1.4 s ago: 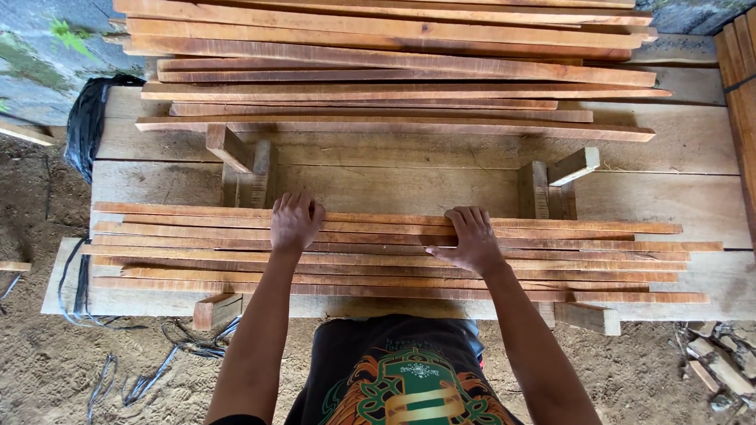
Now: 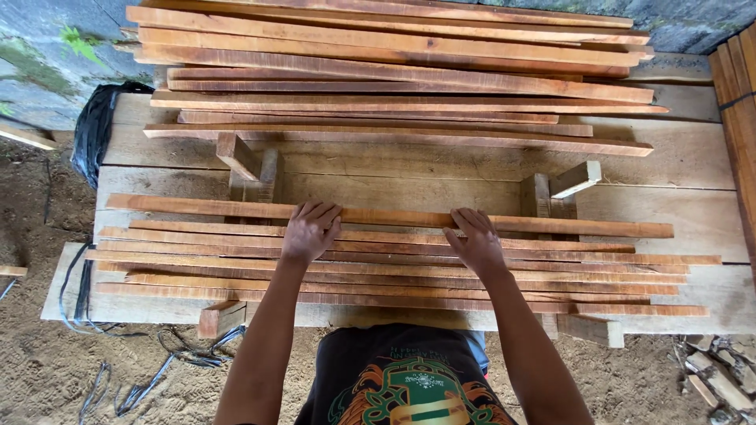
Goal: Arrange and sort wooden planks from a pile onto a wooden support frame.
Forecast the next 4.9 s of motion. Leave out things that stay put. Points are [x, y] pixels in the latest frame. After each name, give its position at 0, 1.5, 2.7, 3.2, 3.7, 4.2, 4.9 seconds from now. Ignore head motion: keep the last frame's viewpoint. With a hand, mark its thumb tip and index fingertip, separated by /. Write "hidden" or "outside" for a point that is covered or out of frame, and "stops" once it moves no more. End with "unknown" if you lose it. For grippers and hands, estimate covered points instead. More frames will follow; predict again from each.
reddish-brown wooden plank: [390, 217] [396, 189] stops
short wooden plank: [383, 237] [383, 237] [388, 224] [389, 208] [389, 198] stops
long wooden plank with dark marks: [409, 249] [409, 249] [409, 249] [409, 249] [409, 249] [413, 243] [406, 229]
left hand: [339, 218]/[340, 210] [326, 197]/[317, 177] [350, 227]/[338, 212] [334, 216]/[329, 197] [336, 218]/[325, 194] [361, 242]/[355, 233] [352, 235]/[346, 218]
right hand: [445, 230]/[452, 212] [464, 211]/[488, 187] [443, 228]/[453, 221] [461, 214]/[468, 203] [456, 220]/[465, 204] [436, 244]/[443, 247] [435, 231]/[448, 222]

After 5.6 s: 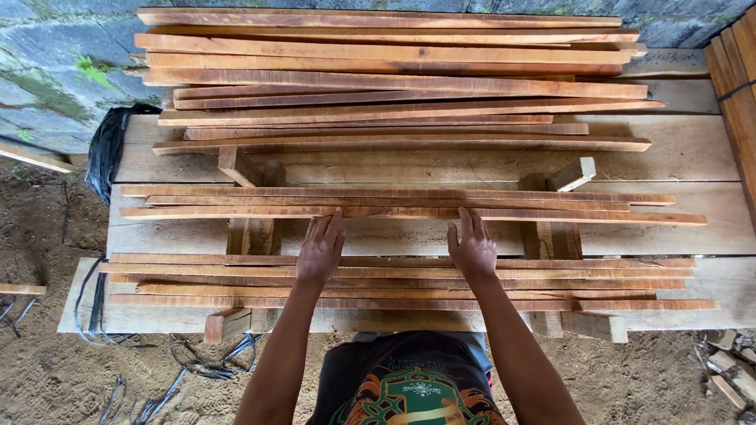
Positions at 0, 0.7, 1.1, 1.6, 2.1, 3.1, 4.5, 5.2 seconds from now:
golden-orange wooden plank: [402, 261] [405, 259] [400, 249] [394, 236] [400, 232] [401, 224] stops
light orange wooden plank: [396, 272] [396, 272] [396, 272] [396, 272] [396, 272] [396, 272] [399, 247] [401, 242]
left hand: [344, 231]/[340, 208] [361, 248]/[357, 245] [363, 254]/[358, 241] [349, 241]/[346, 231] [350, 236]/[350, 228] [348, 244]/[349, 240] [341, 260]/[335, 235] [350, 273]/[350, 265]
right hand: [453, 224]/[461, 210] [427, 257]/[445, 267] [424, 265]/[432, 242] [432, 237]/[447, 230] [450, 233]/[453, 226] [429, 255]/[436, 247] [440, 249]/[445, 237] [417, 281]/[425, 283]

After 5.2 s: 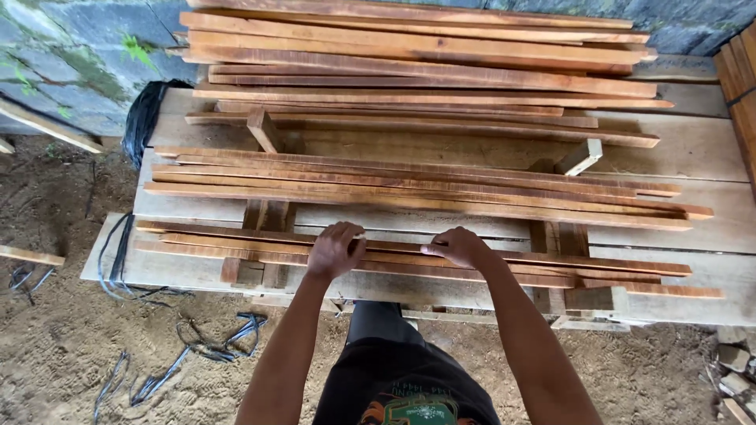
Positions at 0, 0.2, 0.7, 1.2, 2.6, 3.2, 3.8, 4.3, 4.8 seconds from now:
orange-brown wooden plank: [410, 248] [406, 240] [408, 230] [405, 221] [409, 212] stops
short orange wooden plank: [409, 259] [409, 259] [409, 259] [409, 259] [407, 237] [407, 222] stops
long reddish wooden plank: [425, 270] [425, 270] [425, 270] [425, 270] [425, 270] [425, 270] [420, 258] [420, 250] [417, 235]
left hand: [362, 241]/[362, 232] [364, 241]/[365, 230] [365, 237]/[362, 220] [353, 228]/[351, 212] [364, 234]/[362, 232] [359, 234]/[358, 214] [360, 253]/[356, 241] [347, 249]/[352, 238] [335, 229]/[332, 230]
right hand: [425, 250]/[434, 255] [425, 236]/[433, 242] [436, 230]/[447, 227] [448, 231]/[454, 219] [434, 244]/[436, 236] [443, 244]/[456, 226] [430, 254]/[442, 260] [442, 260]/[446, 248] [459, 243]/[463, 240]

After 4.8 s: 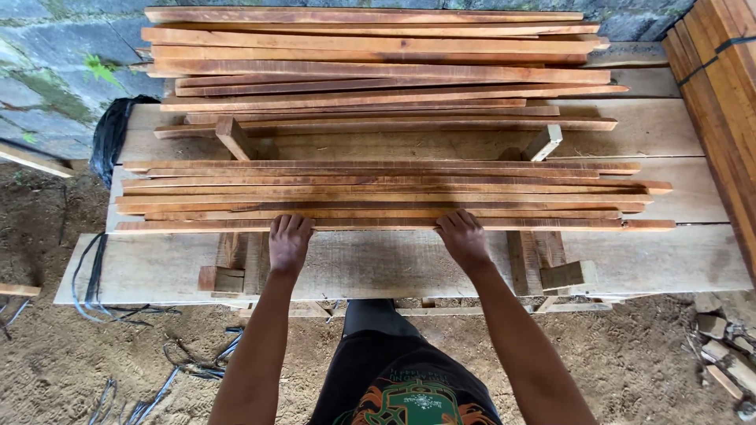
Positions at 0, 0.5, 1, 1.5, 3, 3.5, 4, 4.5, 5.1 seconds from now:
light orange wooden plank: [384, 197] [384, 197] [384, 197] [384, 197] [384, 197] [384, 197] [385, 187] [383, 208] [384, 223]
orange-brown wooden plank: [382, 205] [382, 205] [382, 205] [382, 205] [379, 201] [379, 232] stops
short orange wooden plank: [383, 214] [383, 214] [383, 214] [382, 205] [381, 242] stops
long reddish wooden plank: [395, 223] [395, 217] [397, 249] stops
left hand: [314, 224]/[311, 225] [313, 226]/[312, 214] [306, 256]/[306, 249] [319, 218]/[314, 200] [320, 216]/[313, 194] [311, 229]/[308, 229] [315, 205]/[312, 185] [314, 215]/[310, 202] [314, 199]/[309, 184]
right hand: [437, 228]/[440, 224] [439, 225]/[452, 212] [454, 257]/[455, 245] [455, 220]/[464, 201] [456, 217]/[465, 195] [457, 221]/[468, 228] [453, 205]/[462, 187] [451, 215]/[455, 204] [456, 197]/[466, 179]

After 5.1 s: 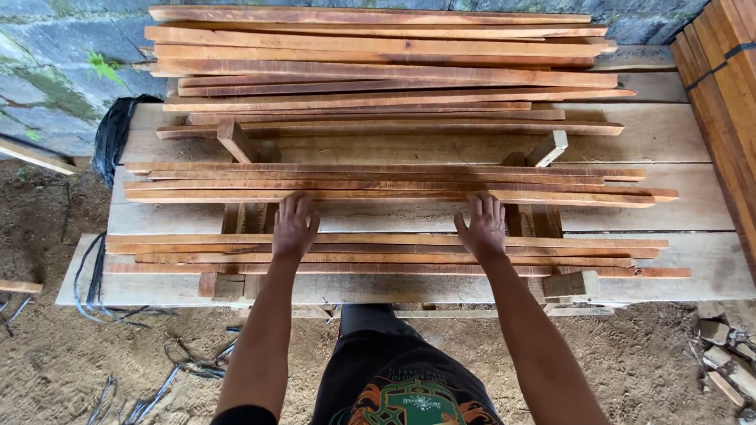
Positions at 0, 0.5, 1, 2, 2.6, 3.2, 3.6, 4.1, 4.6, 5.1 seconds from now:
short wooden plank: [377, 177] [377, 177] [377, 177] [377, 177] [377, 177] [377, 177] [375, 179] [377, 186] [379, 164] [381, 151]
long wooden plank with dark marks: [400, 187] [400, 187] [400, 187] [400, 187] [399, 191] [398, 223] stops
golden-orange wooden plank: [390, 195] [389, 204] [390, 225] stops
left hand: [316, 215]/[311, 199] [317, 212]/[312, 198] [315, 222]/[310, 216] [311, 217]/[304, 223] [311, 198]/[309, 187] [315, 202]/[313, 203] [308, 197]/[310, 180] [306, 196]/[307, 185] [311, 178]/[310, 167] [335, 216]/[329, 215]
right hand: [459, 214]/[469, 196] [458, 214]/[467, 200] [460, 225]/[467, 221] [458, 211]/[464, 209] [462, 200]/[469, 185] [459, 201]/[464, 195] [467, 197]/[472, 177] [464, 199]/[468, 187] [471, 176]/[477, 169] [446, 223]/[454, 214]

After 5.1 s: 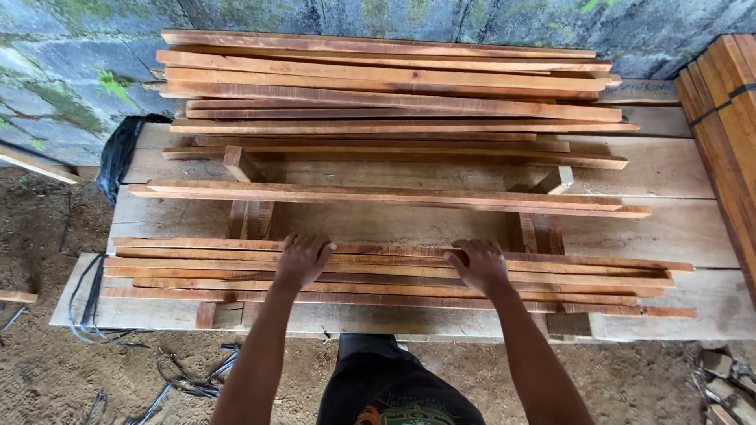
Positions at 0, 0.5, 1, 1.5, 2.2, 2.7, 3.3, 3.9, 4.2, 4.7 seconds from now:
long wooden plank with dark marks: [402, 250] [403, 228] [395, 205] [403, 206] stops
golden-orange wooden plank: [393, 260] [393, 260] [393, 260] [389, 253] [390, 238] [390, 207] [392, 199] stops
light orange wooden plank: [389, 269] [389, 269] [389, 269] [389, 269] [389, 269] [389, 269] [390, 264] [392, 242] [388, 238] [390, 216]
left hand: [334, 246]/[327, 244] [337, 229]/[322, 217] [326, 223]/[318, 203] [339, 249]/[327, 247] [315, 242]/[308, 226] [303, 202]/[303, 197] [325, 250]/[317, 255] [335, 241]/[318, 232] [326, 238]/[316, 228] [322, 242]/[318, 217]
right hand: [446, 256]/[455, 246] [453, 236]/[468, 225] [457, 232]/[472, 207] [446, 252]/[459, 255] [461, 248]/[460, 234] [472, 210]/[478, 207] [445, 253]/[457, 263] [449, 247]/[458, 234] [450, 245]/[466, 233] [456, 250]/[466, 224]

